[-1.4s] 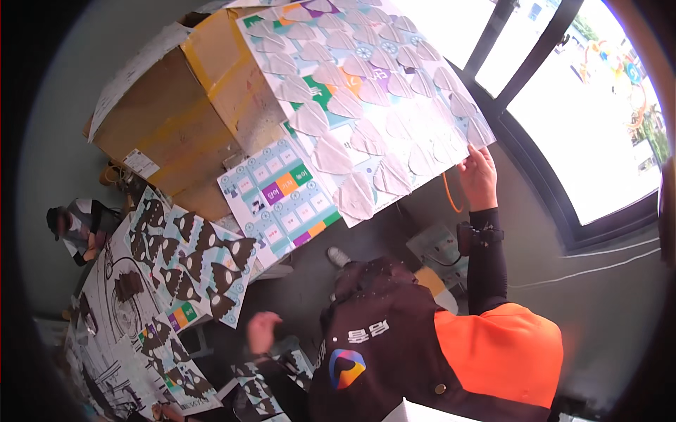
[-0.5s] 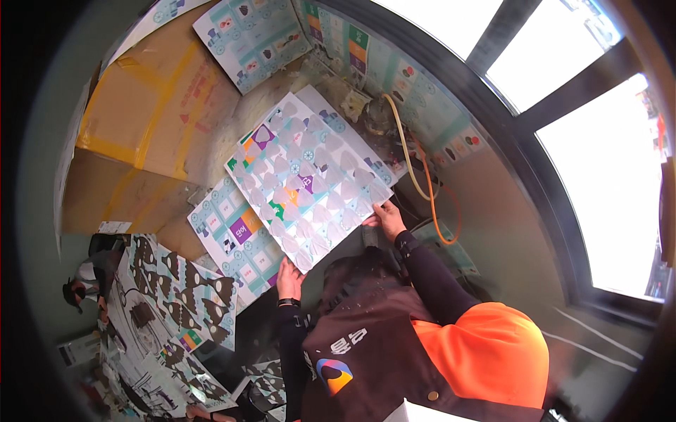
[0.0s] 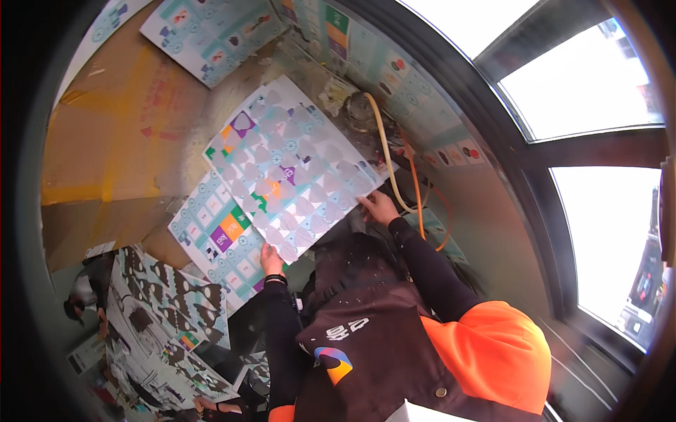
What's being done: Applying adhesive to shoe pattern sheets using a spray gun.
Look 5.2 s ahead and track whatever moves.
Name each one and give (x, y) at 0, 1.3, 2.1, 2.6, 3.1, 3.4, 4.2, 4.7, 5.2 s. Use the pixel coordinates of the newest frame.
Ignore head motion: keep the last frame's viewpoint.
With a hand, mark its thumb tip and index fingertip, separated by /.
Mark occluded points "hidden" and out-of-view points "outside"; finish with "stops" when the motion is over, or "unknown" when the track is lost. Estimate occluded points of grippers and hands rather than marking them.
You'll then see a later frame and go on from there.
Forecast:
black spray gun: hidden (380, 191) (377, 185) (379, 188) (380, 190) (376, 183) (381, 191) (376, 189) (363, 194)
left hand: (274, 246)/(269, 240) (263, 246)/(250, 244) (262, 247)/(249, 244) unknown
right hand: (361, 202)/(365, 202) (386, 202)/(384, 197) (382, 198)/(383, 194) (385, 200)/(386, 196) (385, 201)/(386, 197) (383, 196)/(385, 191) (388, 202)/(387, 197) (381, 205)/(378, 199) (370, 207)/(370, 201)

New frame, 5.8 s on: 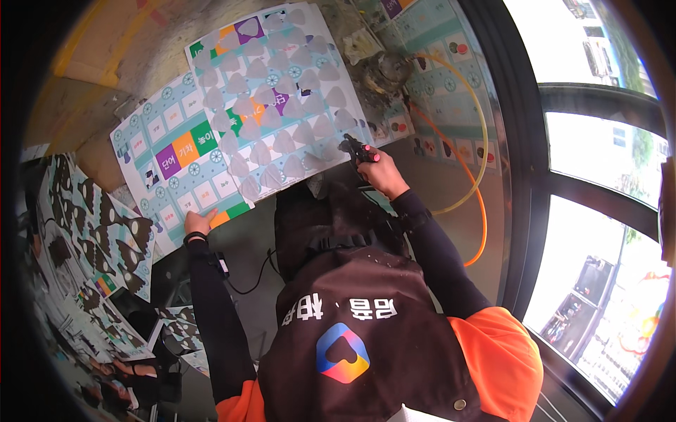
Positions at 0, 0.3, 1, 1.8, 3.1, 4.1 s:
black spray gun: (357, 151) (360, 161) (360, 161) (352, 165) (340, 163) (344, 167)
right hand: (362, 166)/(362, 162) (364, 175)/(363, 172) (366, 175)/(367, 170) (358, 181)/(355, 174) (346, 177)/(346, 172) (351, 181)/(351, 176)

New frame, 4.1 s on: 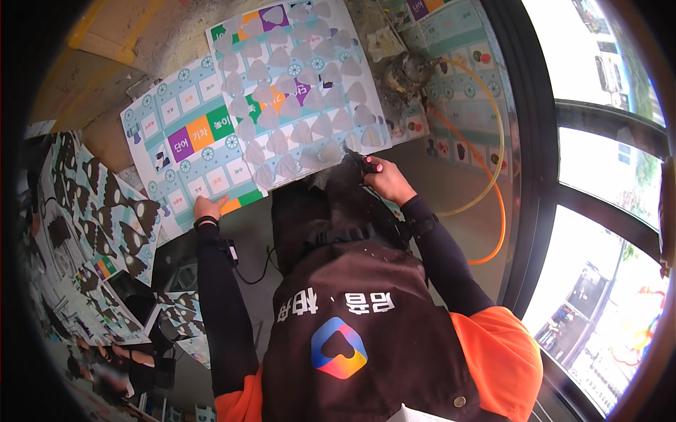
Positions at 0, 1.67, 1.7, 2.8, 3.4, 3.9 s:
black spray gun: (360, 162) (336, 170) (336, 170) (335, 169) (307, 171) (306, 170)
left hand: (227, 197)/(209, 203) (210, 205)/(194, 210) stops
right hand: (367, 176)/(367, 172) (340, 185)/(340, 181) (341, 185)/(341, 180) (339, 184)/(340, 179) (312, 184)/(314, 177) (313, 184)/(314, 176)

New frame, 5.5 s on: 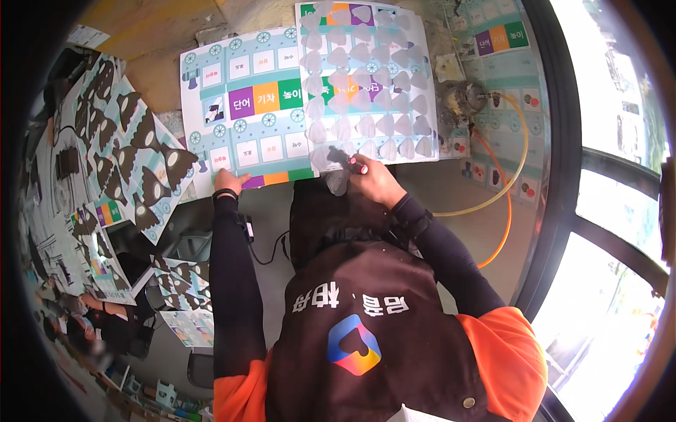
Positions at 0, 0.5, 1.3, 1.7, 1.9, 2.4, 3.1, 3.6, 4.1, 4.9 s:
black spray gun: (346, 160) (342, 167) (349, 165) (364, 170) (376, 173) (391, 183) (375, 164) (365, 160) (353, 149) (335, 142)
grey shoe pattern piece: (316, 134) (316, 134) (316, 134) (316, 134) (316, 134) (277, 13) (324, 133) (317, 133) stops
left hand: (247, 176)/(228, 177) (248, 177)/(227, 175) (249, 177)/(227, 176) (252, 156)/(236, 154) (263, 81)/(250, 85) (265, 34)/(261, 44) (303, 136)/(300, 139) (313, 140)/(304, 147) (303, 142)/(289, 143) (246, 163)/(222, 164)
right hand: (351, 177)/(350, 168) (350, 179)/(349, 171) (355, 176)/(354, 169) (367, 187)/(367, 178) (380, 192)/(378, 185) (391, 199)/(389, 188) (378, 181)/(376, 176) (369, 178)/(366, 172) (356, 165)/(356, 161) (342, 155)/(342, 151)

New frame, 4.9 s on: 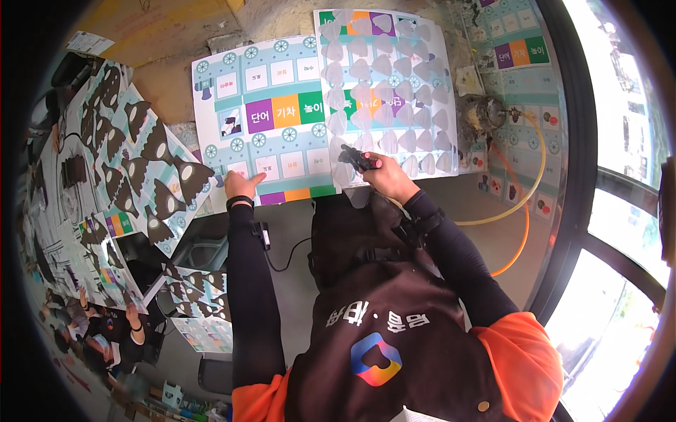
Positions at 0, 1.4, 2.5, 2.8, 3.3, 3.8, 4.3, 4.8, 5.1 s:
black spray gun: (358, 159) (362, 151) (393, 154) (390, 152) (400, 146) (394, 144) (363, 131) (361, 133) (358, 126)
left hand: (263, 176)/(238, 176) (263, 175)/(239, 174) (262, 176)/(238, 176) (260, 176)/(237, 178) (336, 125)/(323, 132) (332, 133)/(324, 140) (262, 158)/(246, 166) (256, 171)/(238, 179) (255, 171)/(238, 177)
right hand: (366, 173)/(365, 168) (367, 168)/(367, 157) (391, 172)/(390, 161) (389, 169)/(388, 158) (403, 165)/(398, 156) (399, 163)/(394, 156) (368, 143)/(368, 139) (363, 146)/(363, 141) (362, 141)/(361, 134)

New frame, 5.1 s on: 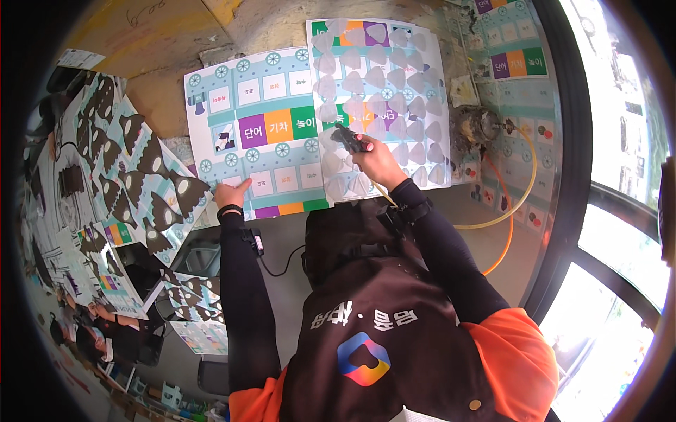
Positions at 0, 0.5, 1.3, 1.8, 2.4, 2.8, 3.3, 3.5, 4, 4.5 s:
black spray gun: (351, 140) (357, 145) (356, 144) (363, 141) (361, 158) (364, 167) (370, 180) (379, 171) (379, 163) (378, 164)
left hand: (250, 182)/(233, 188) (251, 181)/(233, 188) (250, 179)/(233, 186) (252, 179)/(235, 186) (248, 157)/(228, 150) (274, 115)/(251, 108) (248, 156)/(227, 155) (244, 175)/(224, 179) (248, 177)/(231, 181) (247, 177)/(230, 182)
right hand: (355, 156)/(354, 148) (360, 161)/(360, 152) (359, 161)/(360, 153) (365, 157)/(366, 147) (361, 180)/(360, 166) (366, 183)/(364, 175) (372, 195)/(371, 185) (383, 189)/(382, 182) (382, 178)/(382, 173) (380, 180)/(379, 171)

